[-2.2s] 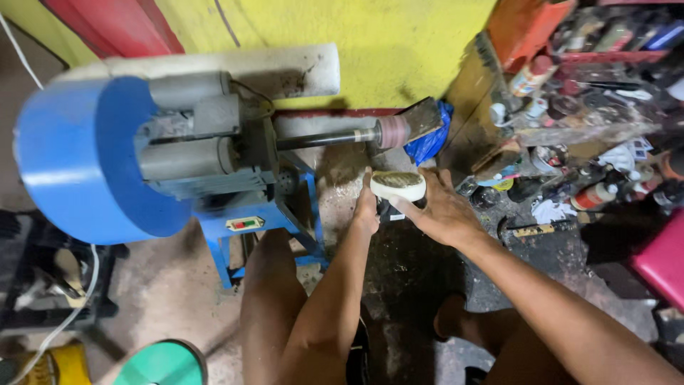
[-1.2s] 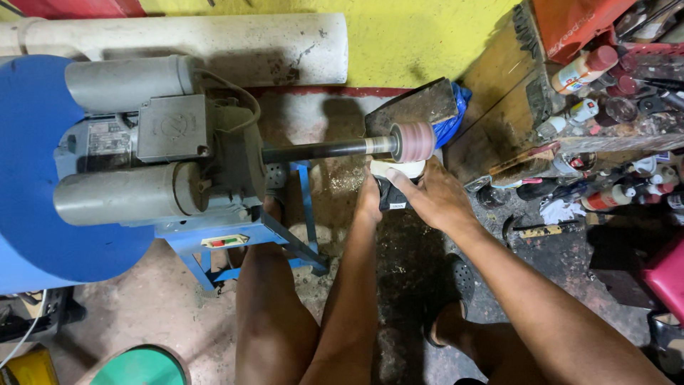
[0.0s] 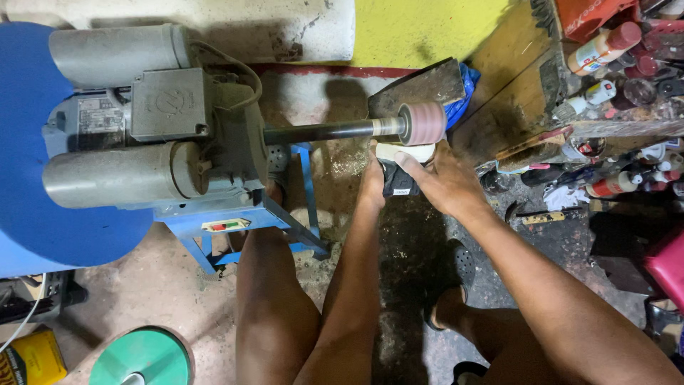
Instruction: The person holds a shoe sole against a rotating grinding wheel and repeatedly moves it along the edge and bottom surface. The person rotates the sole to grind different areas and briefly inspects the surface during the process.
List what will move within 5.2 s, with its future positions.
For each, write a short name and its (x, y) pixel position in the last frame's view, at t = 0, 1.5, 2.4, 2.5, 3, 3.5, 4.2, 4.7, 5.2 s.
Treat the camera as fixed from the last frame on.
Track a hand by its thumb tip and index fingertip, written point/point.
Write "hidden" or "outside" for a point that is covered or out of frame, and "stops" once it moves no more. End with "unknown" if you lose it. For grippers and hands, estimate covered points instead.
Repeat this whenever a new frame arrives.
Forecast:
black sneaker with white sole: (404, 165) (427, 162) (401, 160) (401, 162) (413, 163) (425, 165) (406, 167) (392, 186) (413, 220)
left hand: (368, 146)/(392, 148) (381, 139)/(396, 155) (361, 147)/(375, 146) (362, 147)/(375, 148) (367, 142)/(382, 156) (379, 138)/(382, 150) (358, 138)/(368, 133) (379, 163)/(403, 162) (421, 194)/(433, 193)
right hand: (399, 156)/(432, 141) (444, 157)/(451, 149) (403, 158)/(432, 143) (403, 157)/(430, 144) (424, 158)/(435, 146) (449, 166)/(451, 149) (414, 198)/(429, 148) (406, 225)/(414, 165) (427, 259)/(411, 191)

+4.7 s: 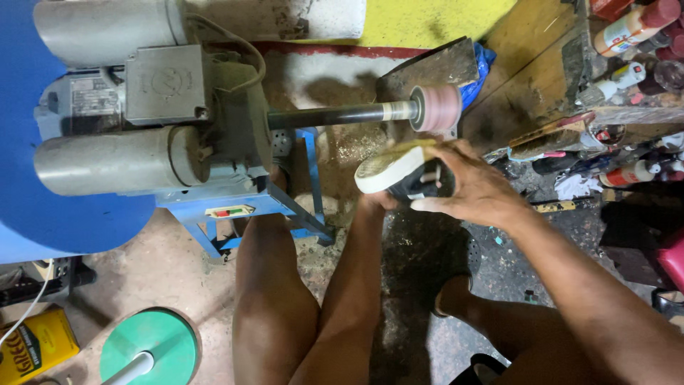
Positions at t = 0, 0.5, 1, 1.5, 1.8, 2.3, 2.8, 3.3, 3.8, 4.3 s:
black sneaker with white sole: (404, 171) (424, 207) (466, 195) (479, 180) (487, 175) (488, 151) (486, 150) (491, 149) (505, 154) (493, 161)
left hand: (390, 146)/(415, 145) (433, 180)/(445, 178) (422, 165)/(427, 147) (432, 154)/(434, 132) (432, 151)/(431, 127) (416, 137)/(418, 125) (413, 134)/(415, 122) (419, 135)/(419, 121) (433, 136)/(431, 115) (428, 137)/(426, 118)
right hand: (419, 212)/(429, 149) (440, 249)/(425, 176) (452, 212)/(471, 166) (474, 200)/(496, 145) (515, 193)/(524, 166) (524, 155)/(559, 129) (518, 154)/(562, 128) (524, 154)/(564, 134) (539, 161)/(579, 137) (519, 181)/(551, 154)

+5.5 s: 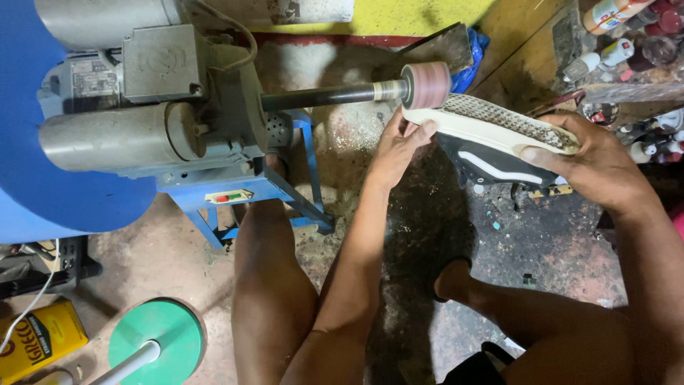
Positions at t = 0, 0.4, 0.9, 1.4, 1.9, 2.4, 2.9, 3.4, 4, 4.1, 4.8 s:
black sneaker with white sole: (492, 137) (497, 137) (460, 132) (450, 129) (465, 131) (465, 133) (478, 137) (499, 140) (448, 134) (444, 133) (455, 134)
left hand: (433, 128)/(418, 98) (443, 133)/(430, 100) (393, 114)/(397, 107) (376, 113)/(391, 98) (389, 112)/(400, 95) (389, 111)/(404, 100) (401, 114)/(412, 99) (424, 122)/(423, 104) (378, 101)/(410, 98) stops
right hand: (518, 156)/(537, 127) (525, 159)/(537, 128) (480, 142)/(511, 118) (466, 136)/(504, 107) (484, 142)/(522, 112) (482, 147)/(522, 120) (499, 147)/(538, 117) (529, 159)/(558, 130) (452, 150)/(500, 124) (449, 150)/(500, 126) (458, 158)/(507, 123)

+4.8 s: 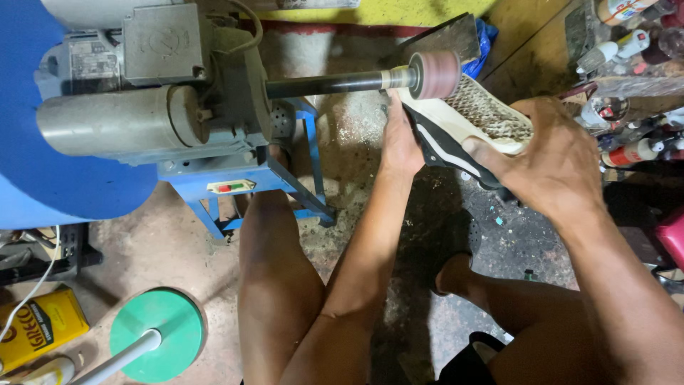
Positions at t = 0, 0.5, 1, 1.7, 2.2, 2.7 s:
black sneaker with white sole: (468, 126) (489, 128) (480, 130) (513, 135) (518, 146) (493, 134)
left hand: (388, 90)/(421, 84) (404, 98)/(434, 92) (403, 90)/(436, 84) (425, 113)/(443, 93) (413, 110)/(431, 110) (407, 101)/(427, 92)
right hand: (472, 150)/(523, 116) (492, 153)/(548, 114) (489, 161)/(546, 126) (543, 190)/(576, 141) (559, 212)/(590, 144) (520, 189)/(557, 135)

